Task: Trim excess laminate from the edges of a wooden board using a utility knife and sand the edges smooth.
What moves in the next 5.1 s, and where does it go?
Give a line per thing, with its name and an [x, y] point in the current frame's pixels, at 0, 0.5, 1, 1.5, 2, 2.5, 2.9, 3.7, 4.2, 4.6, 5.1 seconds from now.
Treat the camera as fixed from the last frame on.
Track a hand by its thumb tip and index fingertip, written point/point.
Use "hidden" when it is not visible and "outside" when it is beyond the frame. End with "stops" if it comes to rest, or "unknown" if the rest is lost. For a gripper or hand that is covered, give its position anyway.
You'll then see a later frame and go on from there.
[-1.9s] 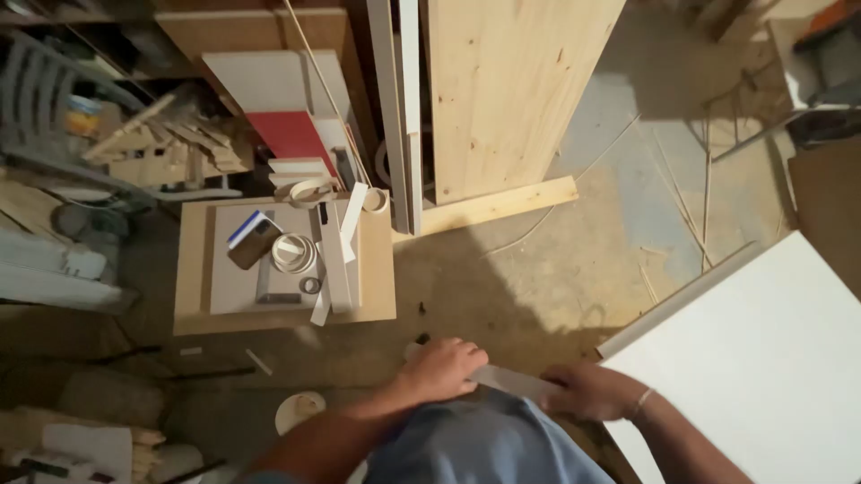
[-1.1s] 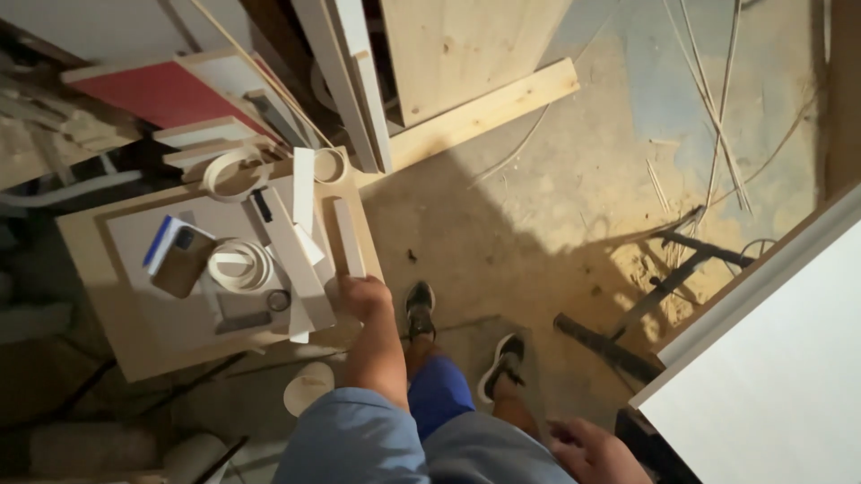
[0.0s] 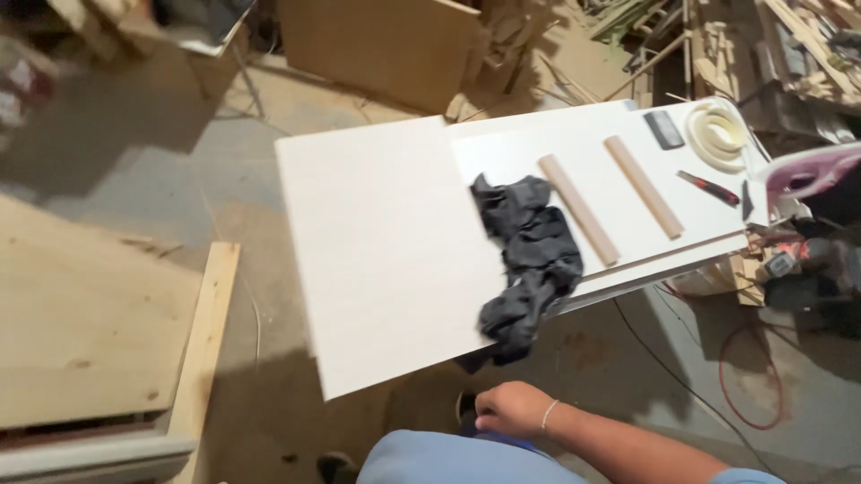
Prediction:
pale laminated board: [387, 253] [387, 253] [387, 253] [387, 253] [387, 253] [387, 253] [387, 253] [393, 251] [389, 238] [349, 192] [523, 165]
dark grey cloth: [527, 262] [538, 252] [580, 219] [550, 221] [536, 220] [562, 214] [535, 198] stops
short taupe wooden strip: [579, 211] [579, 211] [579, 211] [579, 211] [579, 211] [571, 198] [566, 195] [579, 186] [579, 186] [579, 186] hidden
short taupe wooden strip: [643, 187] [643, 187] [643, 187] [641, 177] [659, 175] [657, 163] stops
left hand: [252, 445]/[247, 455] [437, 361]/[436, 365] [585, 317]/[576, 263] [555, 224]/[543, 206] [530, 225]/[517, 207] [550, 241]/[532, 217] [423, 339]/[392, 353] unknown
right hand: [480, 423]/[486, 420] [545, 323]/[530, 304] [605, 299]/[596, 298] [652, 210]/[661, 187] [658, 212]/[666, 189] [589, 237]/[578, 213] [575, 241]/[569, 217] [427, 142]/[422, 123] [391, 99]/[403, 115] [445, 9]/[450, 40] [683, 81]/[689, 115]

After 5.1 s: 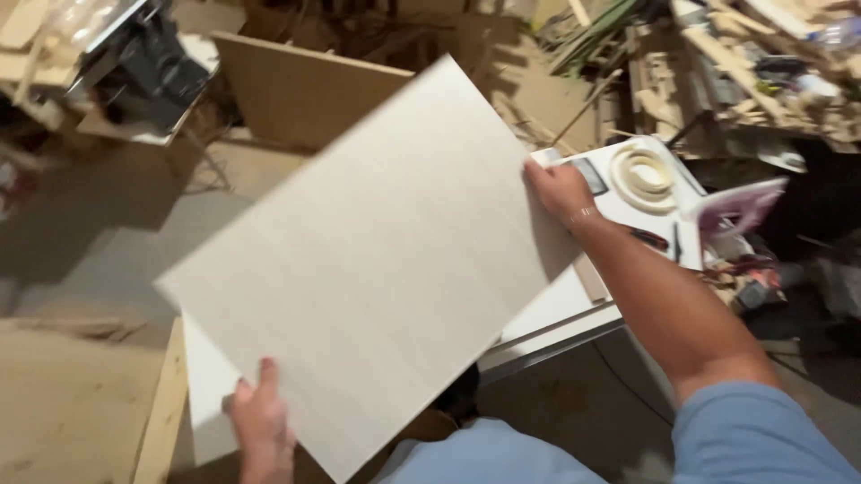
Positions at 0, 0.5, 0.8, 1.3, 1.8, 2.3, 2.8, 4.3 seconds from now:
pale laminated board: [377, 262] [576, 266] [562, 264] [508, 268] [515, 274] [528, 263] [528, 263] [502, 270]
dark grey cloth: [409, 286] [409, 286] [409, 286] [409, 286] [409, 286] [400, 297] [391, 307] [326, 297]
left hand: [265, 361]/[267, 378] [455, 279]/[452, 285] [449, 279]/[435, 286] [410, 280]/[407, 304] [418, 287]/[412, 310] [440, 358]/[435, 334] [400, 362]/[406, 344] [337, 316]/[327, 303]
right hand: [528, 164]/[545, 195] [699, 226]/[704, 254] [676, 228]/[677, 253] [621, 226]/[624, 252] [620, 228]/[623, 251] [619, 251]/[627, 247] [519, 332]/[520, 308] [627, 294]/[631, 290]

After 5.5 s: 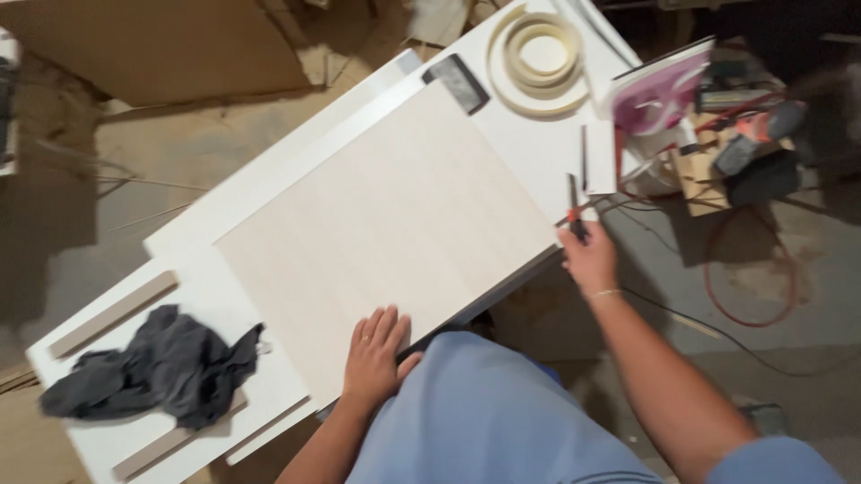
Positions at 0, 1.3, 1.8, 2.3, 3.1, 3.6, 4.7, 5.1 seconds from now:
pale laminated board: [383, 242] [383, 242] [375, 226] [384, 225] [385, 218] stops
red and black utility knife: [576, 218] [575, 251] [586, 271] [598, 285] [588, 266] [588, 264] [578, 253] [573, 256]
left hand: [418, 350]/[404, 315] [510, 218]/[486, 174] [512, 224]/[492, 180] [513, 216]/[495, 174] [512, 213]/[495, 171] [513, 214]/[496, 172] [512, 217]/[491, 177] [511, 219]/[491, 179]
right hand: [562, 231]/[568, 227] [562, 247]/[555, 247] [585, 254]/[568, 261] [585, 256]/[571, 259] [585, 250]/[571, 254] [585, 247]/[571, 251] [581, 250]/[571, 248] [576, 254]/[566, 250]

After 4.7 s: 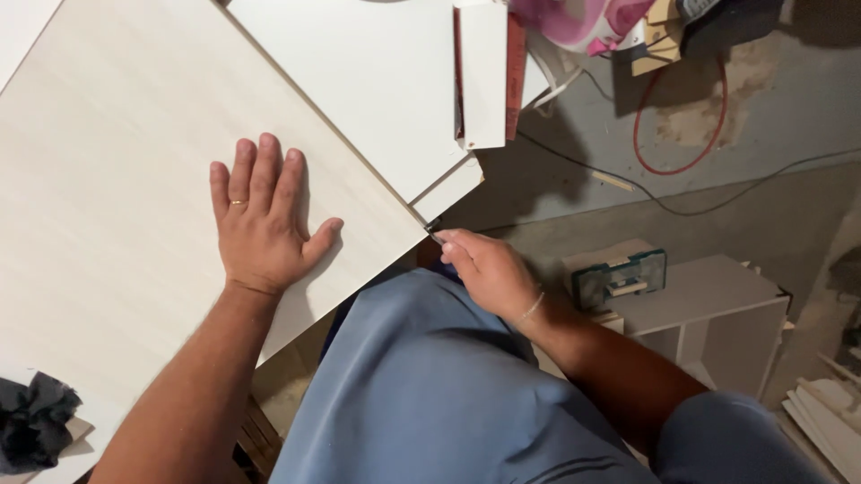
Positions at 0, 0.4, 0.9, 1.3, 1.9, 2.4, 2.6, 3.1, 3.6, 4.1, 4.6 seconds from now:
red and black utility knife: [447, 245] [444, 243] [451, 252] [452, 260] [446, 228] [453, 276] [461, 286] [450, 261] [437, 249] stops
right hand: [450, 245]/[440, 233] [446, 245]/[437, 230] [441, 249]/[427, 227] [440, 224]/[427, 230] [429, 224]/[435, 246] [456, 239]/[438, 255] [464, 249]/[442, 259] [437, 236]/[427, 246] [434, 232]/[423, 238] [434, 233]/[425, 246] [435, 234]/[427, 245]

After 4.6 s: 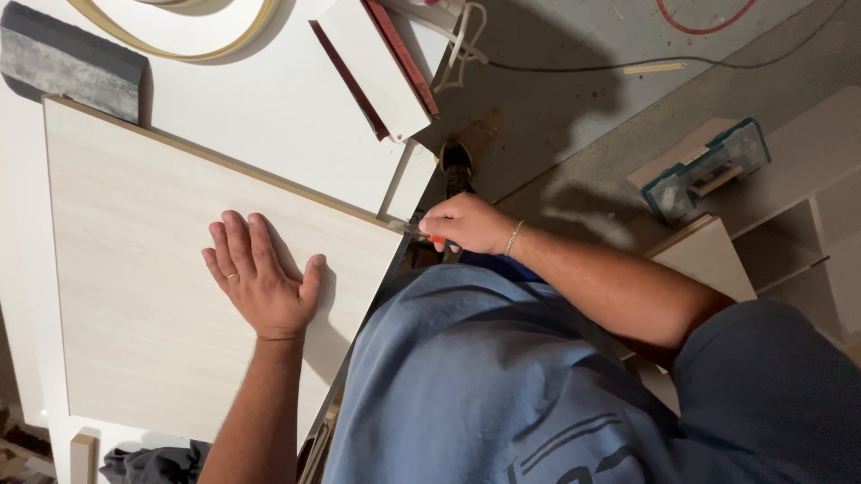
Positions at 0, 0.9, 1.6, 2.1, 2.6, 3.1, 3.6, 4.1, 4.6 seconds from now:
red and black utility knife: [437, 239] [437, 243] [426, 232] [425, 240] [418, 235] [421, 228] [416, 220] [416, 227] [463, 251]
left hand: [320, 256]/[254, 216] [320, 256]/[252, 216] [319, 257]/[252, 217] [320, 257]/[252, 217] [321, 258]/[253, 218] [322, 255]/[253, 216] [321, 254]/[253, 216] [317, 258]/[249, 219] [287, 314]/[244, 262]
right hand: [426, 224]/[425, 237] [427, 230]/[422, 238] [433, 235]/[421, 223] [428, 245]/[414, 229] [424, 241]/[409, 224] [421, 230]/[408, 213] [424, 225]/[415, 219] [418, 232]/[426, 233] [425, 220]/[425, 223]

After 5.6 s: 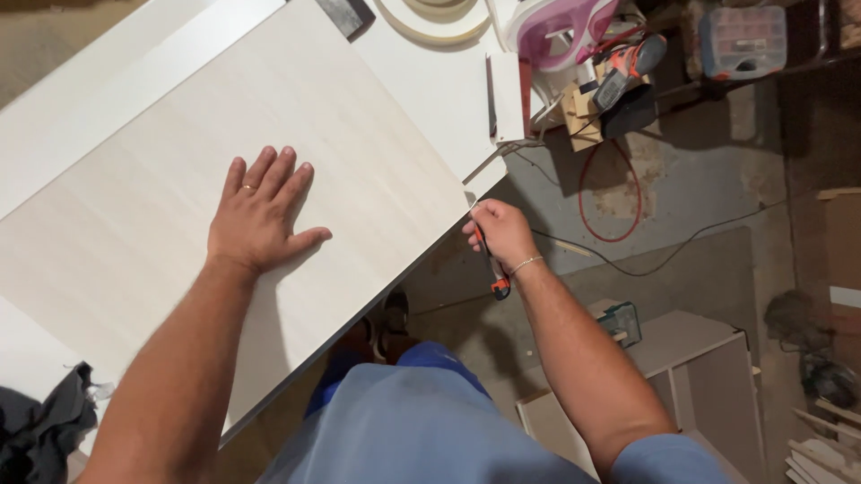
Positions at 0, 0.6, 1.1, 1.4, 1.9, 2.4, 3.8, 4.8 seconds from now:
red and black utility knife: [487, 249] [472, 259] [444, 285] [423, 304] [382, 342] [379, 346] [289, 425] [198, 474]
left hand: [328, 233]/[308, 167] [329, 234]/[308, 167] [323, 233]/[305, 164] [322, 232]/[303, 163] [320, 233]/[302, 165] [312, 291]/[300, 216] [307, 296]/[291, 223] unknown
right hand: [474, 211]/[468, 216] [462, 220]/[456, 225] [437, 245]/[430, 250] [417, 263]/[410, 273] [376, 299]/[370, 311] [371, 307]/[364, 317] [286, 381]/[280, 396] outside

